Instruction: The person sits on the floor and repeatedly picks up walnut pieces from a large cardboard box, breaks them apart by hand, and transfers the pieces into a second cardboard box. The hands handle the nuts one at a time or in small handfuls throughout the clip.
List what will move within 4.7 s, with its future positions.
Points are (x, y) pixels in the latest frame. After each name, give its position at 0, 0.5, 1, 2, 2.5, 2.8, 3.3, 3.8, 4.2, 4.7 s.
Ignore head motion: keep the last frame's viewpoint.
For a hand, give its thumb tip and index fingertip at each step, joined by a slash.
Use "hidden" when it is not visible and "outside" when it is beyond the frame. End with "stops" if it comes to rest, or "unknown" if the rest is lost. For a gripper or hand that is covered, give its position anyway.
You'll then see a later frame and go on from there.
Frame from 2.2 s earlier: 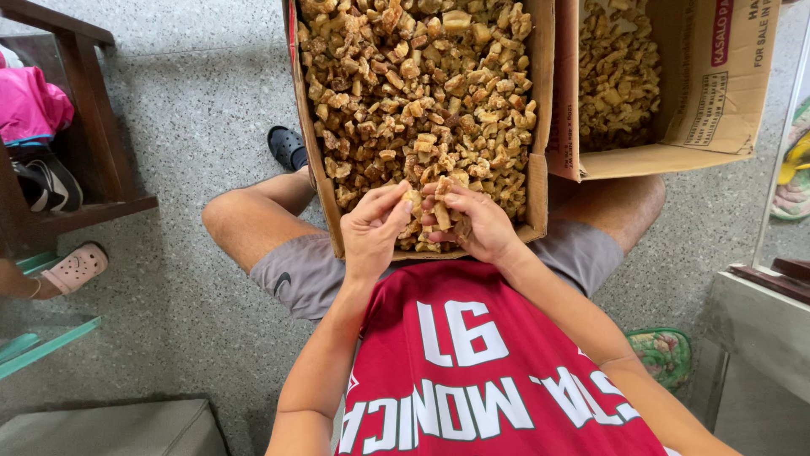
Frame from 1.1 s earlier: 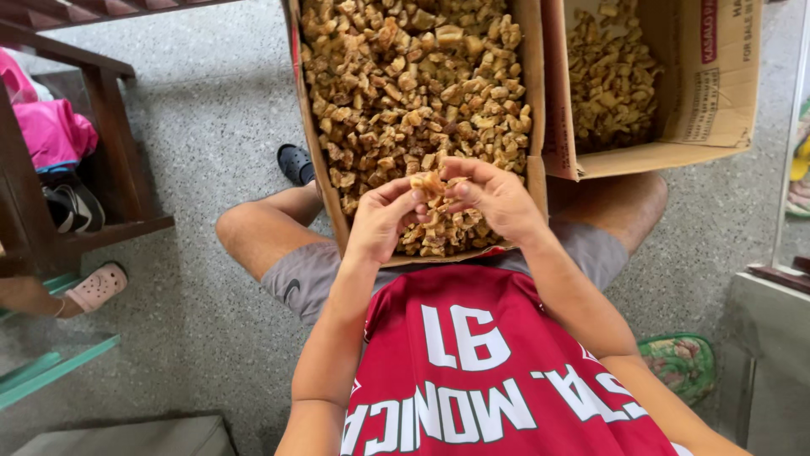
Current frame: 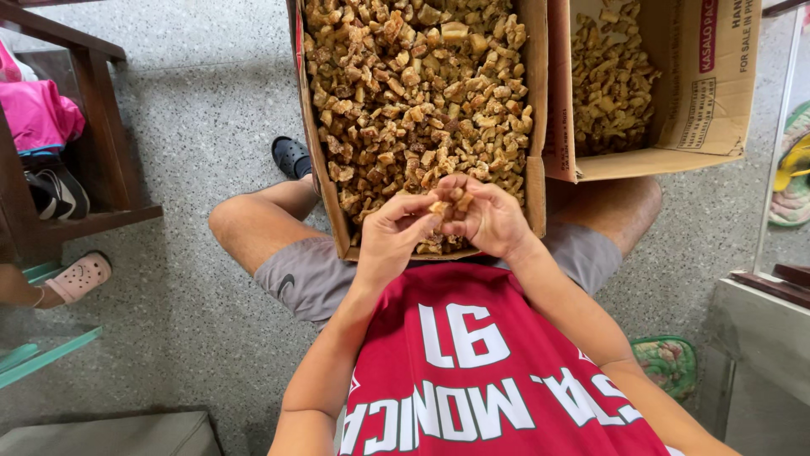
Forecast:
handful of walnut pieces: (445, 206) (450, 209) (449, 210) (433, 196) (439, 199) (438, 199) (423, 199) (445, 219) (612, 103) hidden
left hand: (434, 218)/(435, 196) (443, 219)/(441, 197) (445, 220)/(443, 198) (405, 191)/(408, 177) (382, 184)/(416, 173) (393, 186)/(409, 177) (374, 184)/(414, 170) (440, 232)/(449, 207) (438, 186)/(425, 170) (393, 185)/(402, 176)
right hand: (471, 184)/(448, 184) (470, 197)/(446, 186) (467, 208)/(452, 187) (435, 214)/(439, 175) (478, 166)/(449, 161) (473, 167)/(447, 163) (475, 183)/(452, 166) (448, 177)/(430, 178) (609, 98)/(614, 75) (464, 175)/(464, 156)

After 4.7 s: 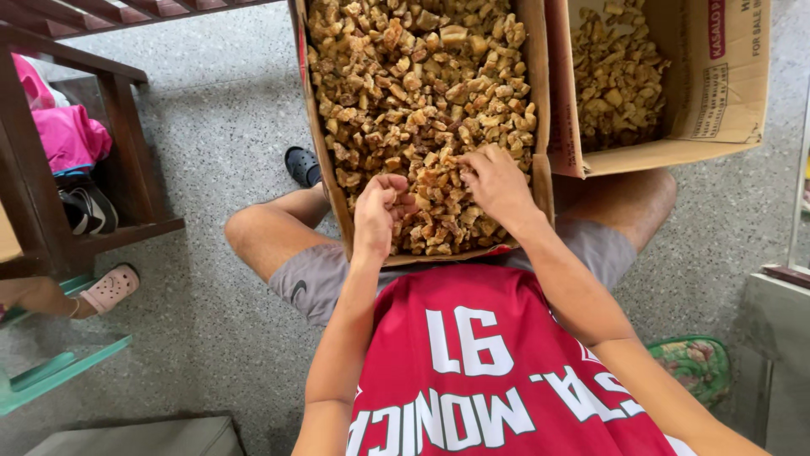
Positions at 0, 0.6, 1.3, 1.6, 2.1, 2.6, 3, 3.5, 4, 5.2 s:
handful of walnut pieces: hidden (434, 189) (435, 196) (446, 219) hidden hidden hidden hidden hidden hidden
handful of walnut pieces: hidden hidden hidden hidden hidden (413, 191) (435, 190) (441, 195) (448, 204) (421, 207)
left hand: (393, 186)/(403, 177) (399, 198)/(402, 182) (418, 197)/(421, 184) (436, 224)/(448, 207) (434, 213)/(413, 176) (394, 181)/(405, 176) (380, 182)/(409, 175) (414, 200)/(418, 192) (407, 194)/(409, 188) (387, 193)/(415, 188)
right hand: (464, 173)/(463, 155) (477, 167)/(462, 173) (464, 181)/(443, 177) (452, 178)/(434, 176) (506, 176)/(508, 145) (423, 203)/(426, 179) (472, 156)/(439, 158) (461, 186)/(452, 170) (482, 175)/(461, 171) (453, 179)/(431, 178)

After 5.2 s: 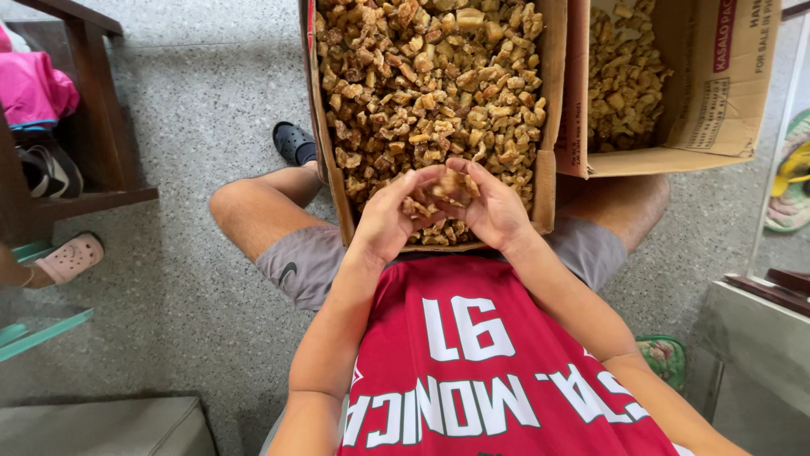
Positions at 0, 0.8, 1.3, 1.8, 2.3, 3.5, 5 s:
handful of walnut pieces: (440, 193) (449, 194) (449, 196) (471, 181) (665, 80) hidden hidden
left hand: (408, 174)/(437, 173) (410, 161)/(447, 174) (408, 170)/(442, 184) (477, 211)/(488, 202) (445, 228)/(426, 178) (457, 203)/(460, 173) (467, 213)/(460, 183)
right hand: (476, 166)/(452, 164) (476, 173)/(465, 168) (475, 184)/(466, 169) (474, 164)/(457, 164) (662, 67)/(708, 35) (489, 206)/(481, 148) (475, 200)/(467, 179)

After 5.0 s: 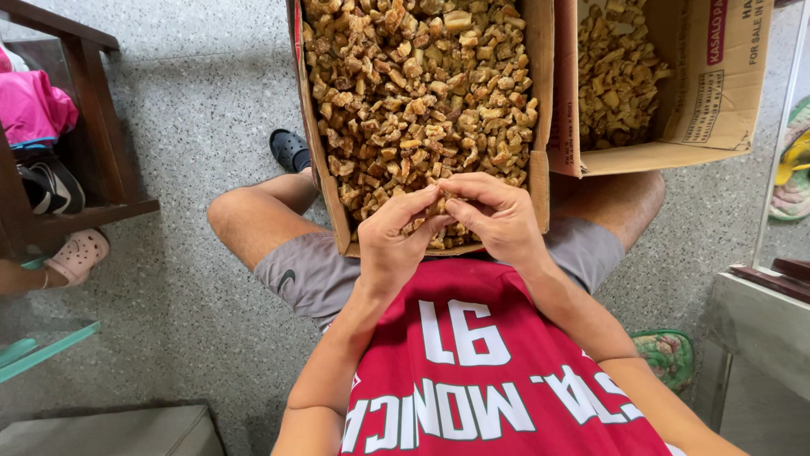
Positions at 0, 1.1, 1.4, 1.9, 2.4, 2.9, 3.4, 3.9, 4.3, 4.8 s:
handful of walnut pieces: (442, 198) (443, 191) (436, 182) (439, 187) (430, 192) (570, 137) hidden hidden hidden hidden
handful of walnut pieces: hidden hidden hidden hidden hidden hidden hidden hidden (414, 181) (448, 194)
left hand: (445, 219)/(436, 189) (446, 210)/(433, 180) (438, 197)/(433, 177) (438, 207)/(429, 183) (417, 203)/(420, 179) (415, 212)/(401, 182) (421, 185)/(415, 172) (398, 188)/(387, 176) (388, 166)/(397, 164) (397, 182)/(420, 171)
right hand: (452, 206)/(444, 185) (459, 190)/(450, 172) (447, 187)/(438, 169) (441, 192)/(430, 188) (454, 187)/(433, 187) (581, 120)/(565, 115) (445, 238)/(450, 177) (430, 208)/(437, 169) (430, 176)/(419, 169) (497, 161)/(458, 156)

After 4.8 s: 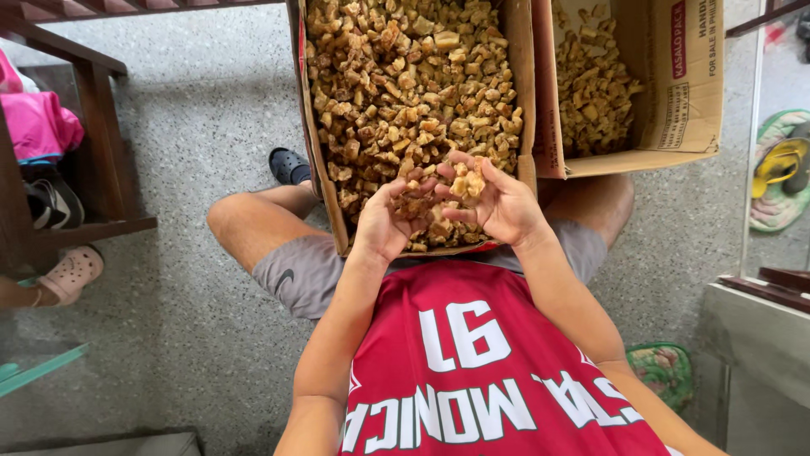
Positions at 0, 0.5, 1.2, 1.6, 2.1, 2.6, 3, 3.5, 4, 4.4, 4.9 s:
handful of walnut pieces: (445, 191) (448, 192) (458, 192) (444, 201) (438, 207) (447, 203) (441, 202) (434, 209) (435, 209) (437, 197) (445, 188)
left hand: (397, 180)/(419, 171) (395, 180)/(418, 166) (448, 199)/(442, 179) (420, 202)/(419, 189) (417, 197)/(427, 196) (431, 196)/(435, 191) (429, 200)/(432, 192) (432, 205)/(430, 207) (394, 194)/(414, 191) (381, 179)/(402, 168) (386, 168)/(416, 155)
right hand: (491, 158)/(455, 154) (491, 166)/(470, 154) (487, 167)/(458, 157) (476, 175)/(456, 169) (455, 196)/(445, 198) (462, 194)/(450, 184) (442, 215)/(443, 182) (438, 212)/(431, 197) (467, 180)/(435, 177) (492, 162)/(442, 164) (498, 163)/(462, 161)

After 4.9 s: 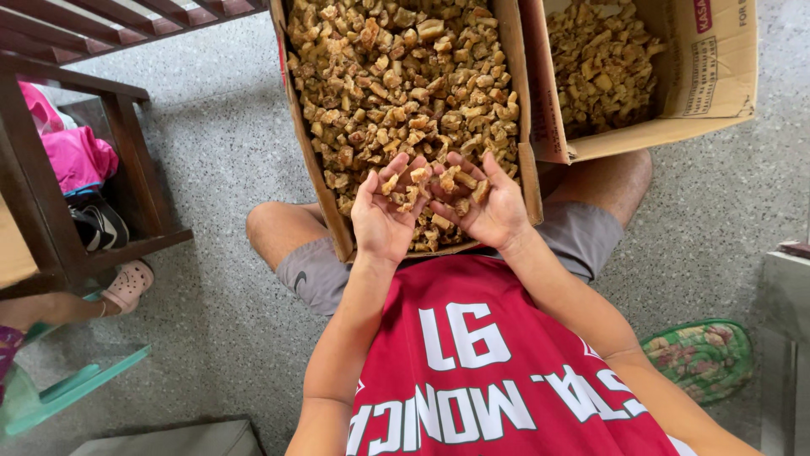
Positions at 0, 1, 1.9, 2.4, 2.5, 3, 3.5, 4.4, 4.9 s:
handful of walnut pieces: hidden hidden (426, 173) (445, 185) (446, 186) (443, 186) (444, 179) (451, 173) hidden
left hand: (373, 174)/(402, 157) (413, 186)/(385, 156) (398, 163)/(410, 156) (390, 181)/(410, 169) (388, 179)/(413, 170) (397, 183)/(411, 167) (373, 167)/(409, 160) (362, 182)/(391, 170) (447, 214)/(417, 175)
right hand: (492, 155)/(452, 157) (450, 174)/(455, 101) (439, 150)/(422, 149) (482, 150)/(450, 151) (484, 149)/(450, 151) (479, 154)/(447, 157) (481, 151)/(450, 148) (466, 142)/(443, 145) (576, 69)/(625, 20)

